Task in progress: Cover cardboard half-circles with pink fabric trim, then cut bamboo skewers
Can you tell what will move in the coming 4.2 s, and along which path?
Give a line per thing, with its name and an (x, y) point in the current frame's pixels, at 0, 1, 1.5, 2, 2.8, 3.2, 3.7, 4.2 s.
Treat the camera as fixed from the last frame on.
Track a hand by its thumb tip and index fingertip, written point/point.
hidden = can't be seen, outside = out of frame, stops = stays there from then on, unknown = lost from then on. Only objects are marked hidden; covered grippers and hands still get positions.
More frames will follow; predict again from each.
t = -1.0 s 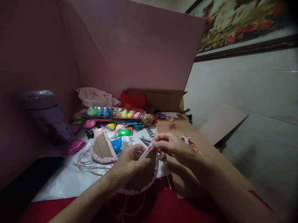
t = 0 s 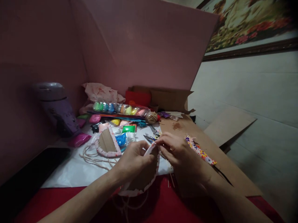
left hand: (156, 156)/(154, 156) (159, 153)/(156, 151) (158, 152)/(153, 150) (159, 153)/(153, 151) (157, 155)/(153, 154) (157, 159)/(153, 157) (159, 160)/(156, 158) (161, 157)/(157, 159)
right hand: (160, 146)/(155, 147) (170, 131)/(166, 134) (157, 138)/(158, 148) (157, 139)/(157, 148) (160, 139)/(159, 154) (154, 149)/(157, 157) (158, 140)/(159, 152) (152, 148)/(156, 153)

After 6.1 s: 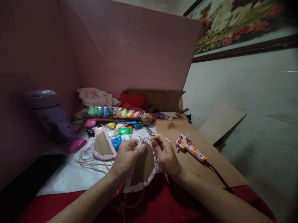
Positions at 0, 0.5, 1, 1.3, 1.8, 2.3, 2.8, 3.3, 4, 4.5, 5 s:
cardboard half-circle with pink fabric trim: (143, 167) (142, 146) (143, 141) (144, 140) (144, 140) (144, 140) (145, 137) (143, 139) (144, 139) (145, 138) (143, 142)
left hand: (150, 145)/(146, 147) (137, 137)/(131, 133) (135, 134)/(133, 139) (139, 140)/(135, 139) (141, 142)/(136, 140) (141, 142)/(137, 141) (140, 137)/(139, 134) (143, 141)/(141, 140) (140, 142)/(138, 145) (140, 141)/(136, 142) (140, 142)/(137, 141)
right hand: (152, 141)/(151, 145) (149, 141)/(146, 143) (146, 149)/(146, 150) (147, 148)/(149, 152) (148, 146)/(148, 148) (147, 147)/(147, 148) (148, 143)/(151, 149) (148, 143)/(151, 147) (147, 143)/(153, 151) (148, 142)/(152, 148) (150, 142)/(151, 147)

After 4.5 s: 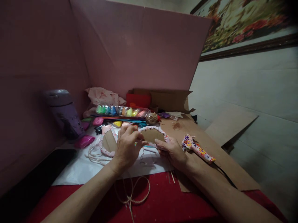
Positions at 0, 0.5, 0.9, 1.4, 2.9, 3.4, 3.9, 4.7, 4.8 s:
cardboard half-circle with pink fabric trim: (151, 136) (150, 140) (151, 138) (152, 139) (151, 154) (152, 159) (151, 156) (143, 137) (144, 137)
left hand: (146, 139)/(143, 140) (147, 140)/(144, 139) (153, 142)/(148, 137) (155, 144)/(154, 140) (149, 137)/(148, 145) (148, 137)/(147, 147) (145, 133)/(146, 145) (144, 136)/(139, 133) (145, 137)/(140, 134)
right hand: (155, 140)/(158, 146) (156, 140)/(157, 145) (155, 138)/(158, 144) (163, 131)/(159, 144) (153, 148)/(150, 152) (152, 151)/(153, 157) (151, 148)/(151, 153) (149, 149)/(154, 155) (149, 147)/(156, 156)

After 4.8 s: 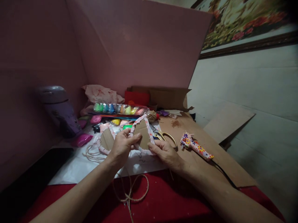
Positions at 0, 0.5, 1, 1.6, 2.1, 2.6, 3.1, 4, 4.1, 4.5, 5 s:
cardboard half-circle with pink fabric trim: (142, 136) (146, 141) (148, 144) (152, 153) (152, 151) (153, 156) (153, 157) (147, 151) (147, 152) (149, 154) (152, 162)
floral-patterned hot glue gun: (195, 146) (195, 146) (195, 146) (195, 146) (195, 146) (195, 146) (195, 146) (193, 144) (193, 144) (199, 140) (183, 159)
left hand: (144, 135)/(139, 132) (146, 138)/(144, 135) (148, 140)/(147, 136) (154, 148)/(153, 143) (153, 147)/(151, 142) (149, 138)/(148, 144) (149, 138)/(149, 143) (148, 139)/(144, 133) (149, 139)/(146, 134) (152, 141)/(151, 138) (157, 146)/(156, 140)
right hand: (148, 145)/(154, 154) (163, 130)/(158, 146) (161, 129)/(162, 140) (163, 128)/(168, 139) (161, 131)/(161, 138) (155, 140)/(152, 139) (154, 139)/(154, 141) (193, 149)/(195, 141) (193, 149)/(192, 141) (199, 149)/(193, 137) (184, 166)/(177, 157)

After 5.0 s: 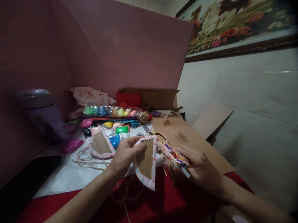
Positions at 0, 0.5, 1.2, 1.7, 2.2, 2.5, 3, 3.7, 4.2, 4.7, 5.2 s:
floral-patterned hot glue gun: (174, 155) (178, 148) stops
right hand: (175, 161)/(169, 154) (175, 158)/(179, 166) (172, 156)/(170, 157) (172, 157)/(170, 158) (171, 157)/(168, 156) (171, 158)/(168, 157) (172, 156)/(170, 157) (172, 156)/(174, 162) (173, 157)/(172, 165) (172, 158)/(173, 164) (171, 158)/(168, 159)

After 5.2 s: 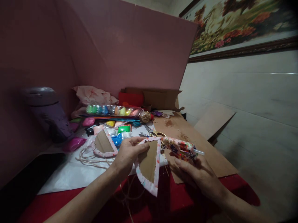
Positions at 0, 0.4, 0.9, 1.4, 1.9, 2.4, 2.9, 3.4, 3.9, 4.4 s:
cardboard half-circle with pink fabric trim: (148, 165) (149, 165) (149, 165) (149, 165) (150, 168) (151, 170) (152, 171) (152, 172) (151, 174) (149, 173)
floral-patterned hot glue gun: (181, 149) (181, 150) (181, 150) (191, 146) (175, 152) (173, 150) (173, 150) (174, 150) (178, 148) (186, 137)
left hand: (152, 144)/(153, 141) (152, 144)/(153, 140) (152, 145)/(152, 141) (152, 144)/(153, 142) (155, 149)/(156, 143) (155, 153)/(161, 146) (155, 154)/(162, 146) (155, 154)/(163, 146) (154, 152)/(160, 146) (152, 153)/(158, 147)
right hand: (175, 158)/(171, 159) (175, 160)/(173, 163) (175, 161)/(174, 165) (182, 155)/(186, 168) (172, 164)/(185, 176) (169, 159)/(182, 178) (169, 160)/(178, 178) (169, 160)/(178, 173) (176, 160)/(173, 164) (185, 139)/(184, 132)

